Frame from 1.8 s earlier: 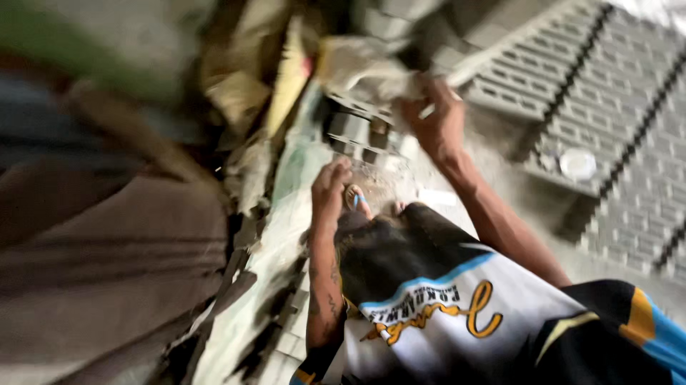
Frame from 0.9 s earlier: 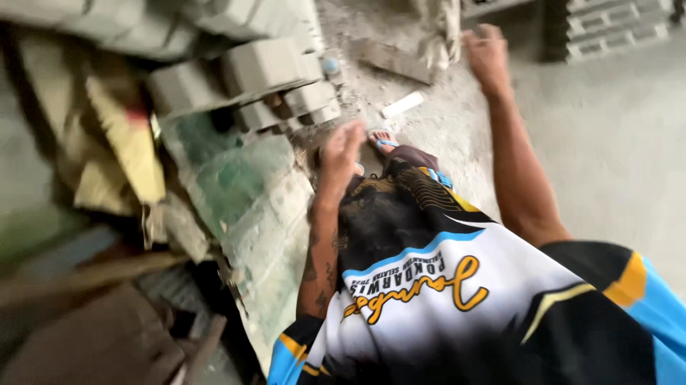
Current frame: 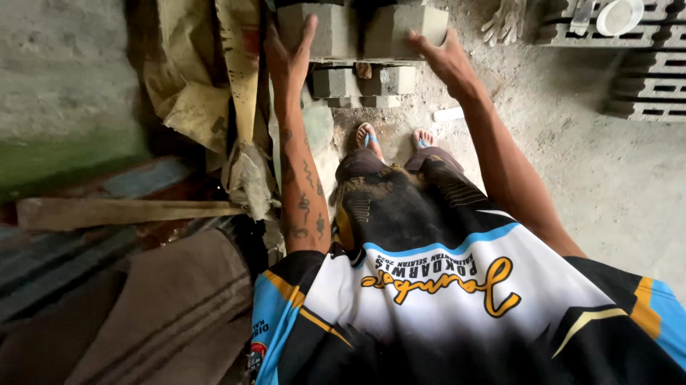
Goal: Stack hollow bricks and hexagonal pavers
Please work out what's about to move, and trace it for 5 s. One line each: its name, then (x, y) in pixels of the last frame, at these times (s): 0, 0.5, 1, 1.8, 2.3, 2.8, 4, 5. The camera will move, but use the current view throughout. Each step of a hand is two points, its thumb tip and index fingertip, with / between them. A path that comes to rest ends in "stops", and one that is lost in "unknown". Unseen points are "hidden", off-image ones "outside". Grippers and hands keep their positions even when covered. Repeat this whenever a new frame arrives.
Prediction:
grey honeycomb hollow concrete block: (362, 32) (357, 71) (357, 75) (411, 158) (508, 232) (642, 278) outside outside
left hand: (310, 22)/(272, 15) (302, 66)/(280, 60) (302, 56)/(280, 47) (347, 111)/(351, 138) (531, 167)/(503, 197) outside/(685, 226) outside outside
right hand: (408, 36)/(415, 37) (394, 78)/(419, 51) (423, 64)/(419, 64) (501, 183)/(504, 176) (579, 278)/(546, 272) outside/(660, 341) outside outside

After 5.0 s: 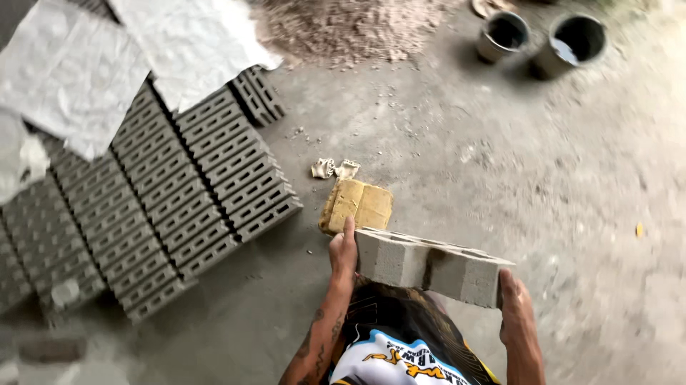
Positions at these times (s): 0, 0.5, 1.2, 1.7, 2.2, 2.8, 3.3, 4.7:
grey honeycomb hollow concrete block: (431, 265) (420, 107) outside outside outside outside outside outside
left hand: (349, 218)/(349, 247) (334, 129)/(359, 149) (254, 8)/(280, 16) outside outside outside outside outside
right hand: (506, 273)/(488, 272) (478, 100)/(467, 93) outside outside outside outside outside outside

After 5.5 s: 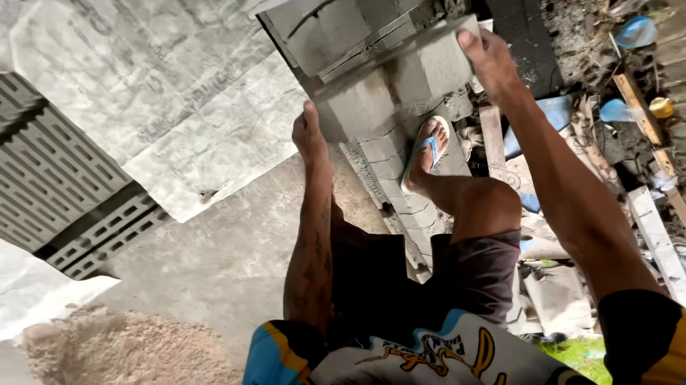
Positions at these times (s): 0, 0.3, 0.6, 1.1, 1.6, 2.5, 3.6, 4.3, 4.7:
grey honeycomb hollow concrete block: (394, 80) (392, 51) (389, 53) (383, 52) (380, 53) (271, 174) hidden hidden hidden
left hand: (307, 103)/(313, 130) (318, 82)/(321, 102) (318, 87)/(326, 99) (317, 81)/(314, 76) (320, 79)/(315, 72) (231, 287)/(250, 275) outside outside outside
right hand: (461, 37)/(452, 38) (453, 14)/outside (448, 14)/outside outside outside (246, 172)/(251, 152) outside outside outside

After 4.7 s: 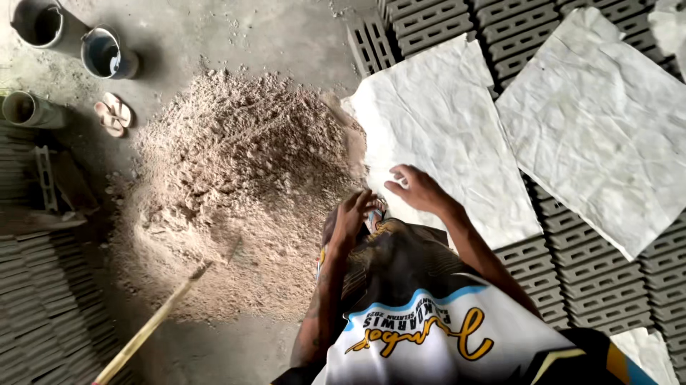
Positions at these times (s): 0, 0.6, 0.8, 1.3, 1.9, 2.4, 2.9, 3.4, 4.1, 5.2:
left hand: (368, 188)/(371, 189) outside outside outside outside outside outside outside outside outside
right hand: (386, 187)/(389, 174) (303, 2)/(305, 5) outside outside outside outside outside outside outside outside

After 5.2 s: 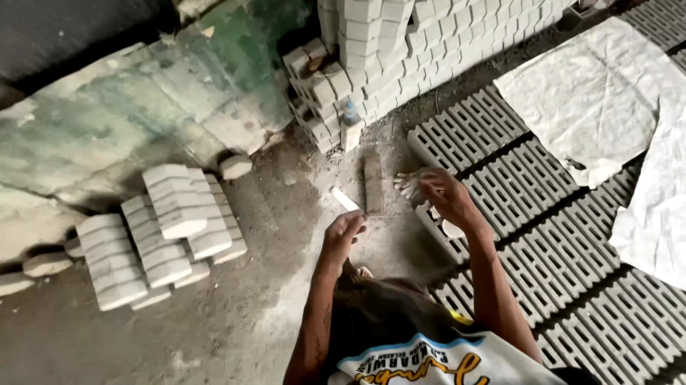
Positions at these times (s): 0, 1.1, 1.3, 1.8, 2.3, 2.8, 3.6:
left hand: (362, 219)/(361, 216) outside outside outside outside outside outside

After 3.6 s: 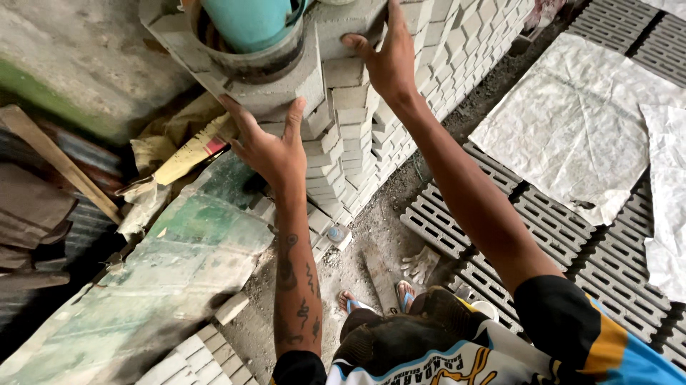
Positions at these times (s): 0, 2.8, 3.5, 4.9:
cream plastic lidded pitcher: hidden (421, 49) (387, 162) (449, 198)
left hand: (300, 102)/(224, 98) (342, 92)/(309, 71) (383, 242)/(335, 192) (406, 260)/(386, 235)
right hand: (340, 36)/(372, 15) (534, 4)/(552, 21) (474, 196)/(459, 193) (511, 233)/(497, 251)

